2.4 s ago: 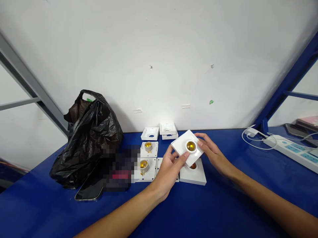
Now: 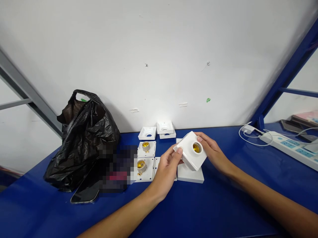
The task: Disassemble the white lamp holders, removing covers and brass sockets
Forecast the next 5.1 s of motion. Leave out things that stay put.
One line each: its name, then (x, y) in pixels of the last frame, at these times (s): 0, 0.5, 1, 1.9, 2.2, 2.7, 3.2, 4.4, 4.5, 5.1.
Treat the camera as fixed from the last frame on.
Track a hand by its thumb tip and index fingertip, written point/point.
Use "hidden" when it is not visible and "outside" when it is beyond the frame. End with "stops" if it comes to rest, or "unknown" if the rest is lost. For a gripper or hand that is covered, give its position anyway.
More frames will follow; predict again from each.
white lamp holder with brass socket: (192, 151) (188, 151) (190, 149) (190, 149) (188, 147) (188, 148) (191, 149) (189, 146) (185, 144) (196, 132)
left hand: (182, 147)/(187, 143) (193, 153)/(191, 147) (195, 157)/(188, 142) (192, 155)/(181, 135) (187, 150)/(189, 143) (188, 151)/(189, 145) (192, 153)/(190, 146) (189, 151)/(186, 152) (186, 148)/(184, 149) (192, 163)/(193, 161)
right hand: (196, 137)/(188, 136) (194, 138)/(188, 138) (196, 136)/(187, 137) (194, 137)/(188, 139) (195, 137)/(190, 135) (194, 138)/(189, 135) (194, 137)/(191, 144) (197, 136)/(193, 129) (193, 144)/(192, 126) (194, 139)/(198, 129)

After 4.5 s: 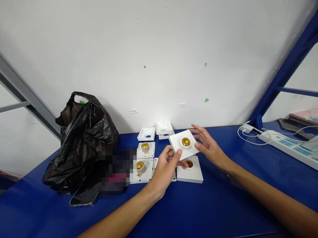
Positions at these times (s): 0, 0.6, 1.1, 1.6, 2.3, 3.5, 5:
white lamp holder with brass socket: (184, 144) (194, 132) (185, 130) (183, 132) (194, 134) (206, 139) (209, 139)
white lamp holder with brass socket: (190, 169) (190, 169) (190, 170) (190, 169) (190, 168) (197, 158) (195, 160)
white square lamp holder cover: (164, 127) (164, 127) (164, 127) (164, 127) (164, 127) (164, 127) (180, 141)
left hand: (184, 148)/(183, 149) (191, 163)/(192, 161) (198, 178)/(198, 178) (197, 182)/(199, 179) (199, 182)/(198, 168) (205, 169)/(191, 155) (176, 154)/(181, 155)
right hand: (191, 144)/(190, 127) (193, 139)/(197, 129) (184, 133)/(187, 128) (185, 131)/(182, 125) (196, 136)/(190, 133) (203, 139)/(200, 140) (192, 137)/(191, 133)

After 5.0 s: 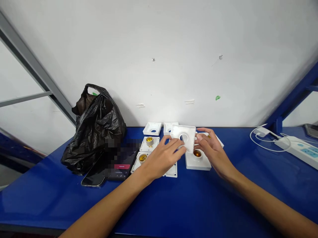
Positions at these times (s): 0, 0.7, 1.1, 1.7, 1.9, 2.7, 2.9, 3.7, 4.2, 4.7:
white square lamp holder cover: (184, 138) (189, 139) (186, 143) (187, 140) (191, 134) (191, 131) (191, 131) (183, 139) (186, 136) (181, 141)
white base plate with brass socket: (169, 170) (169, 170) (169, 170) (169, 170) (169, 170) (177, 152) (176, 147) (177, 148) (179, 145) (178, 148)
left hand: (179, 151)/(184, 152) (184, 155)/(177, 123) (187, 158)/(178, 127) (182, 160)/(176, 124) (168, 171)/(170, 147) (177, 156)/(178, 146) (179, 149)/(176, 139) (176, 148)/(172, 131) (172, 136)/(180, 135) (170, 134)/(182, 133)
right hand: (197, 135)/(197, 131) (200, 132)/(200, 130) (198, 135)/(193, 132) (197, 135)/(191, 132) (201, 131)/(196, 130) (200, 134)/(199, 127) (200, 135)/(198, 128) (190, 151)/(187, 140) (193, 148)/(192, 139) (191, 156)/(190, 143)

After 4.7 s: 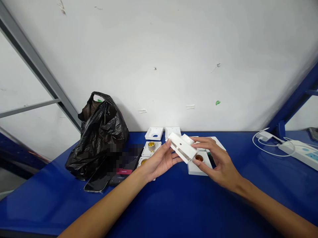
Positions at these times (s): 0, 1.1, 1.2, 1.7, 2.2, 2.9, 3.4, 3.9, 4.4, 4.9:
white square lamp holder cover: (183, 145) (191, 143) (191, 142) (187, 151) (189, 152) (189, 154) (189, 154) (189, 141) (184, 149) (174, 147)
white base plate with brass socket: (180, 153) (188, 150) (188, 150) (187, 159) (190, 160) (189, 162) (189, 155) (188, 148) hidden hidden
left hand: (171, 139)/(183, 138) (184, 153)/(181, 138) (184, 152)/(180, 144) (179, 155)/(183, 149) (180, 157)/(183, 150) (173, 157)/(182, 147) (176, 156)/(181, 149) (188, 157)/(186, 146) (190, 168)/(180, 137) (183, 161)/(172, 140)
right hand: (193, 160)/(191, 147) (194, 155)/(192, 140) (194, 155)/(191, 140) (195, 157)/(187, 147) (197, 156)/(188, 143) (194, 157)/(188, 147) (193, 157)/(187, 149) (191, 151)/(189, 142) (197, 151)/(188, 149) (193, 153)/(184, 148)

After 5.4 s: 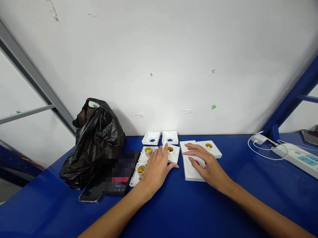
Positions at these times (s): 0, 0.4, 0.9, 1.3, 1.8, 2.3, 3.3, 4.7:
white square lamp holder cover: (170, 138) (170, 138) (170, 138) (172, 135) (180, 135) (195, 145) (191, 149) (190, 149)
white base plate with brass socket: (140, 173) (140, 173) (140, 173) (140, 173) (140, 173) (140, 173) (146, 173) (176, 169)
left hand: (176, 164)/(168, 145) (172, 158)/(171, 145) (174, 153)/(172, 147) (178, 140)/(176, 133) (180, 135)/(180, 137) (187, 156)/(184, 158) (148, 174)/(145, 172) (179, 185)/(178, 163)
right hand: (191, 158)/(182, 155) (187, 164)/(177, 161) (186, 164)/(178, 161) (188, 160)/(181, 156) (189, 156)/(188, 139) (190, 156)/(195, 133) (188, 161)/(187, 141) (190, 158)/(189, 140)

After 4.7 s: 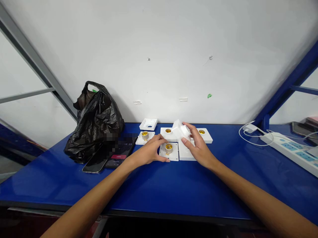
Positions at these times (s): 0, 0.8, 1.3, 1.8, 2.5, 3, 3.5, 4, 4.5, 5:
white square lamp holder cover: (181, 132) (184, 129) (185, 131) (187, 129) (190, 124) (183, 132) (179, 134) stops
white base plate with brass socket: (169, 151) (175, 134) (174, 138) (175, 136) (176, 129) (171, 133) (171, 138) (170, 142) hidden hidden
left hand: (170, 163)/(171, 145) (181, 143)/(180, 128) (182, 141)/(171, 129) (178, 139)/(170, 128) (179, 139)/(178, 125) (183, 145)/(176, 124) (186, 151)/(173, 124) (186, 152)/(172, 123) (180, 141)/(175, 129) (175, 140)/(175, 133)
right hand: (181, 138)/(182, 123) (181, 134)/(185, 123) (180, 136)/(184, 125) (182, 134)/(188, 123) (188, 128)/(191, 120) (181, 134)/(182, 125) (178, 142)/(179, 125) (177, 144)/(177, 125) (181, 144)/(175, 128) (181, 145)/(174, 130)

